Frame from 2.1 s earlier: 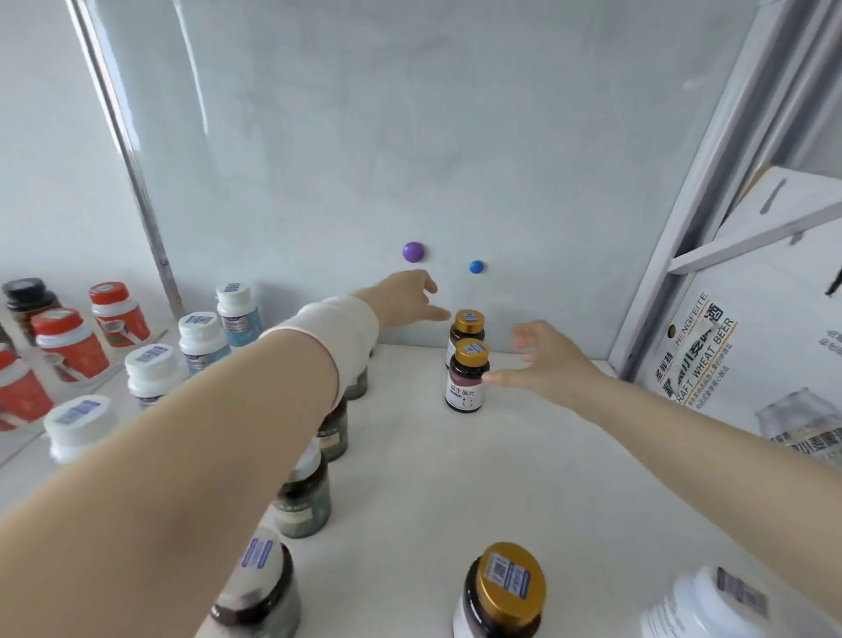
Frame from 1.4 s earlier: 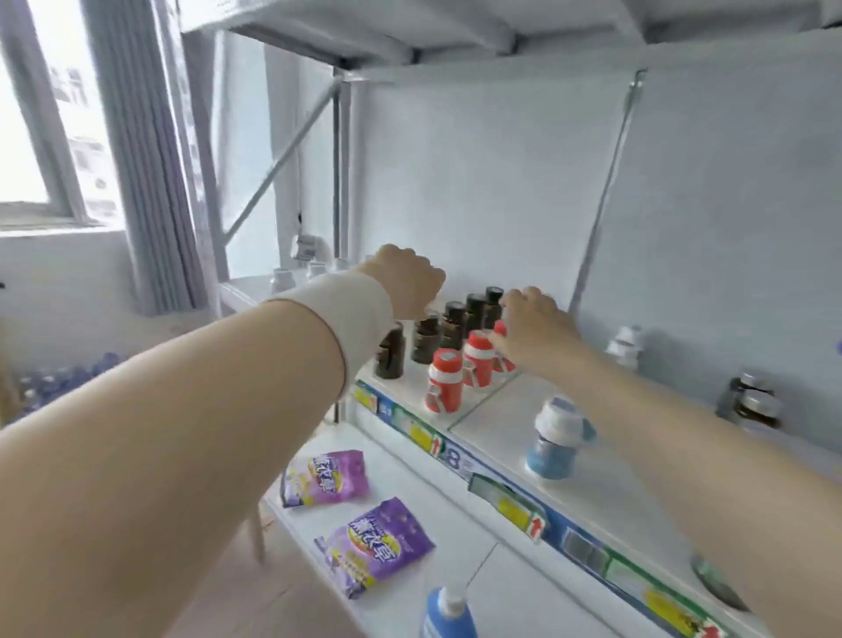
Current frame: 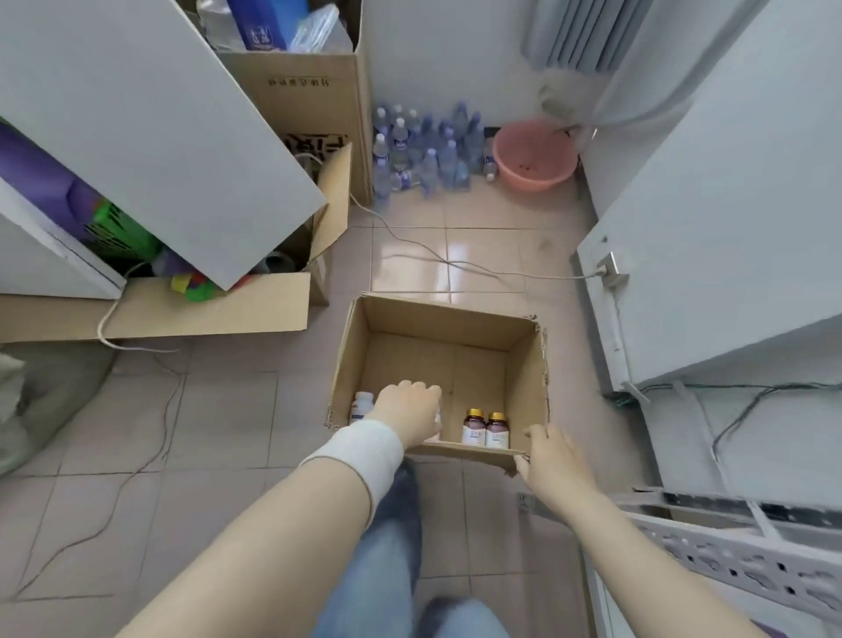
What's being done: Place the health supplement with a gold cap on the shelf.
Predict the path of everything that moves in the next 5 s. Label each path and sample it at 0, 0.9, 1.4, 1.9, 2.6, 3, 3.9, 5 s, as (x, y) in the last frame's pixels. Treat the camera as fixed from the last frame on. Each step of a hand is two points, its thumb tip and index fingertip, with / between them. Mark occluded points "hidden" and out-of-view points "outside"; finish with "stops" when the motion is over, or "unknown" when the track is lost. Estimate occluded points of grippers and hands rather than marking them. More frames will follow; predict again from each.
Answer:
dark supplement bottle with gold cap: (474, 428) (474, 428) (468, 426) (464, 349) outside hidden hidden hidden
dark supplement bottle with gold cap: (497, 431) (497, 431) (490, 427) (519, 395) outside hidden hidden hidden
left hand: (437, 415)/(433, 397) (475, 416)/(460, 410) (475, 410)/(460, 404) (478, 338)/(468, 328) outside unknown
right hand: (513, 449)/(523, 427) (493, 427)/(502, 420) (483, 427)/(502, 418) (506, 394)/(519, 387) outside unknown

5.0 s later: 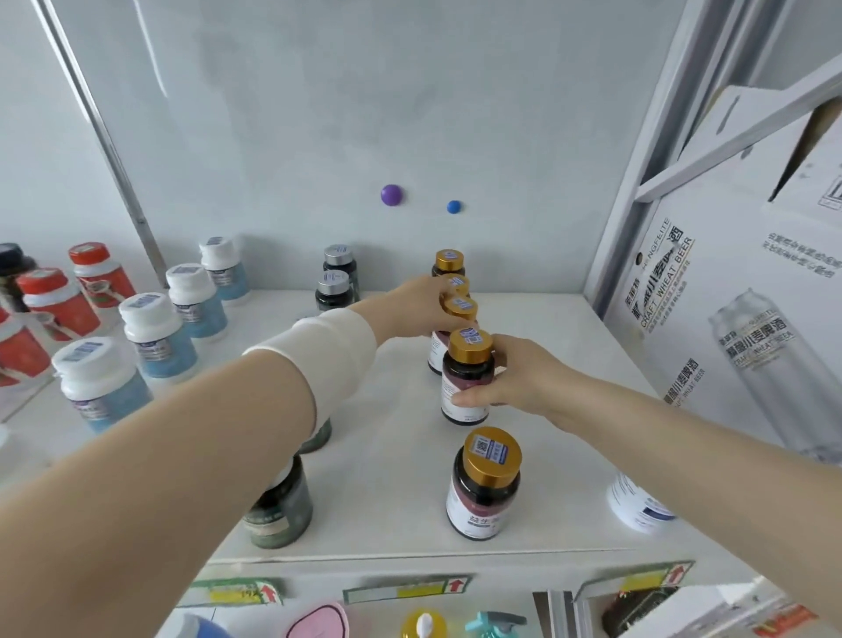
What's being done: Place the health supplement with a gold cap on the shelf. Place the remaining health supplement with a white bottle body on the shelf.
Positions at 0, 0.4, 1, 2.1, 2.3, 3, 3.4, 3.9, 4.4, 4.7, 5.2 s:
dark supplement bottle with gold cap: (453, 333) (461, 334) (462, 348) stops
left hand: (476, 324)/(458, 312) (484, 333)/(467, 314) (474, 286)/(461, 258) unknown
right hand: (447, 397)/(452, 350) (445, 414)/(451, 364) (465, 394)/(494, 347) unknown

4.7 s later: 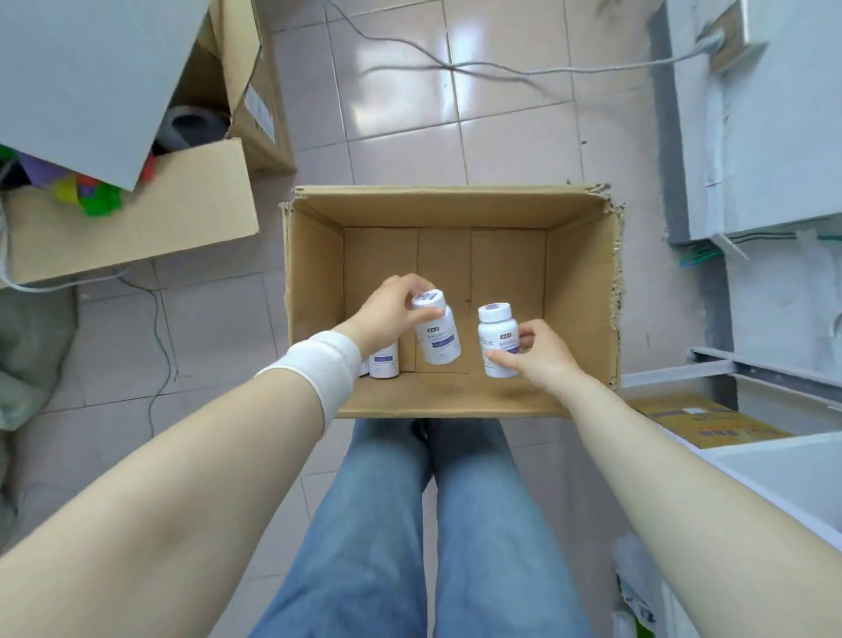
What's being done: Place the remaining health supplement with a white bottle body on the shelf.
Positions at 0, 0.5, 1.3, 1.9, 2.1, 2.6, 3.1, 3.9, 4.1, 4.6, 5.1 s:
white supplement bottle: (435, 328) (559, 426) hidden hidden hidden hidden hidden hidden hidden hidden hidden
white supplement bottle: (499, 341) (690, 515) hidden hidden hidden hidden hidden hidden hidden hidden hidden
left hand: (442, 307)/(438, 294) (599, 303)/(607, 279) unknown
right hand: (484, 353)/(507, 334) (629, 509)/(692, 453) unknown

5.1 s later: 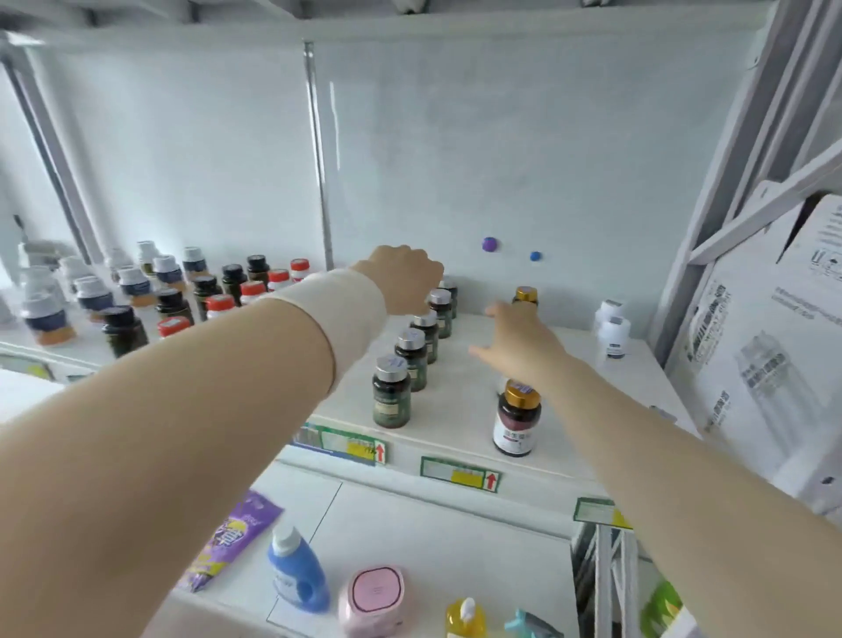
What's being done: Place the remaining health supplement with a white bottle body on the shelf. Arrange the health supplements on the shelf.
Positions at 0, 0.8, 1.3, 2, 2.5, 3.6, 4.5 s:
left hand: (428, 296)/(431, 277) outside outside outside outside outside outside
right hand: (469, 343)/(487, 313) outside outside outside outside outside outside

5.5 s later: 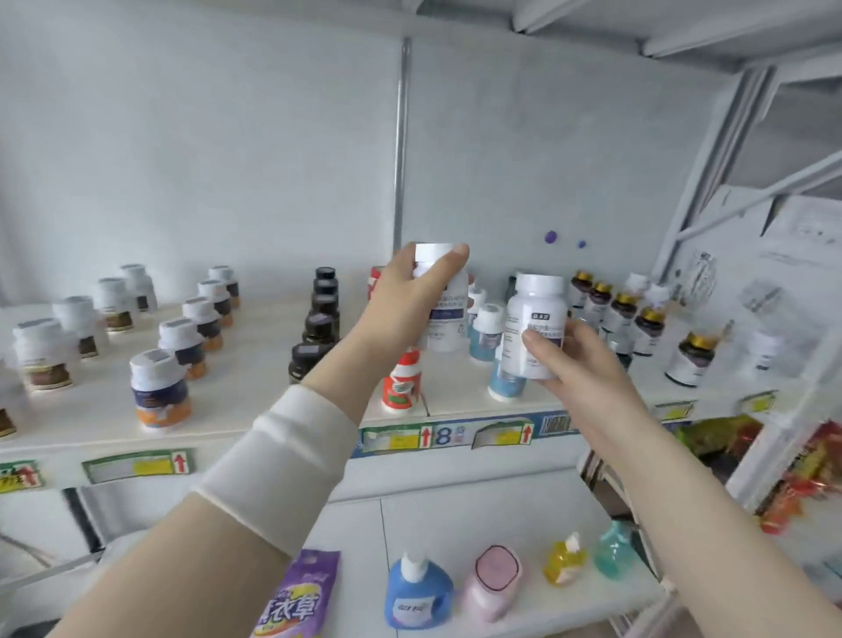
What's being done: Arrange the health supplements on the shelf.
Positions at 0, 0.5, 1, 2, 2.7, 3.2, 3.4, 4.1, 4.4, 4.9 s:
white supplement bottle: (441, 297) (652, 262) (733, 279) (684, 316) stops
white supplement bottle: (535, 326) (706, 296) (819, 280) (721, 329) stops
left hand: (461, 247)/(457, 259) (673, 233)/(660, 240) (751, 254)/(730, 258) (701, 311)/(680, 304) (702, 312)/(691, 302) (698, 314)/(687, 304) (700, 313)/(686, 301) (625, 295)/(605, 286) (608, 303)/(604, 286) (643, 302)/(621, 293)
right hand: (519, 333)/(527, 318) (691, 304)/(691, 294) (799, 285)/(792, 277) (708, 347)/(711, 326) (709, 350)/(714, 328) (710, 351)/(711, 329) (711, 348)/(711, 327) (690, 290)/(673, 274) (672, 314)/(654, 291) (653, 336)/(643, 314)

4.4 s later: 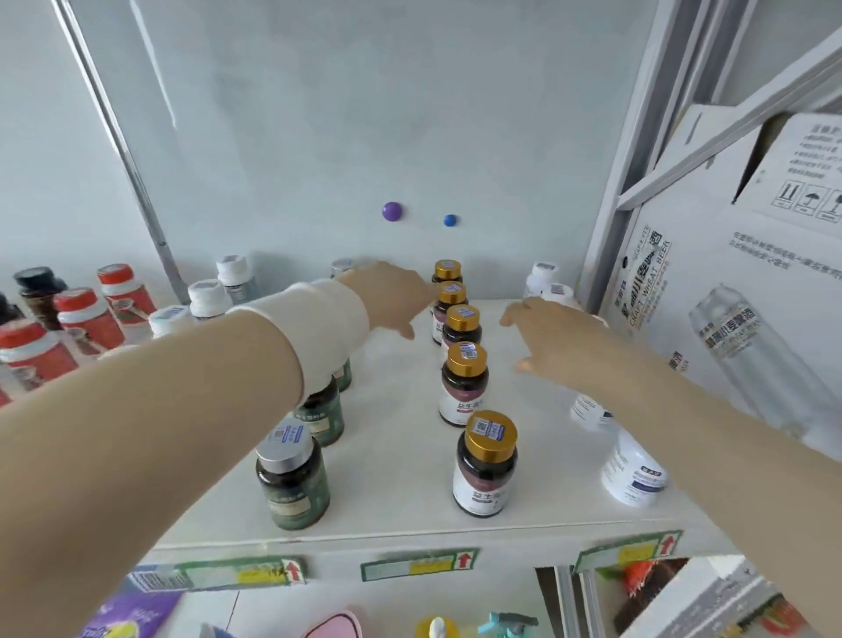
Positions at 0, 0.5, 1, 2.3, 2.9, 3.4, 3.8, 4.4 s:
dark supplement bottle with gold cap: (460, 330) (459, 338) (457, 341) (450, 347) stops
green supplement bottle with silver cap: (341, 374) (341, 374) (341, 374) (341, 374) (341, 374) (325, 351) (327, 348) (315, 340)
left hand: (413, 331)/(427, 298) (478, 329)/(466, 307) (476, 332)/(462, 322) (282, 302)/(302, 270) (320, 341)/(327, 310) (334, 350)/(336, 327) (334, 348)/(340, 326) (302, 324)/(315, 295)
right hand: (512, 357)/(500, 311) (456, 400)/(471, 352) (454, 401)/(465, 359) (392, 321)/(394, 283) (314, 380)/(331, 345) (305, 421)/(321, 378) (306, 422)/(322, 386) (315, 395)/(347, 336)

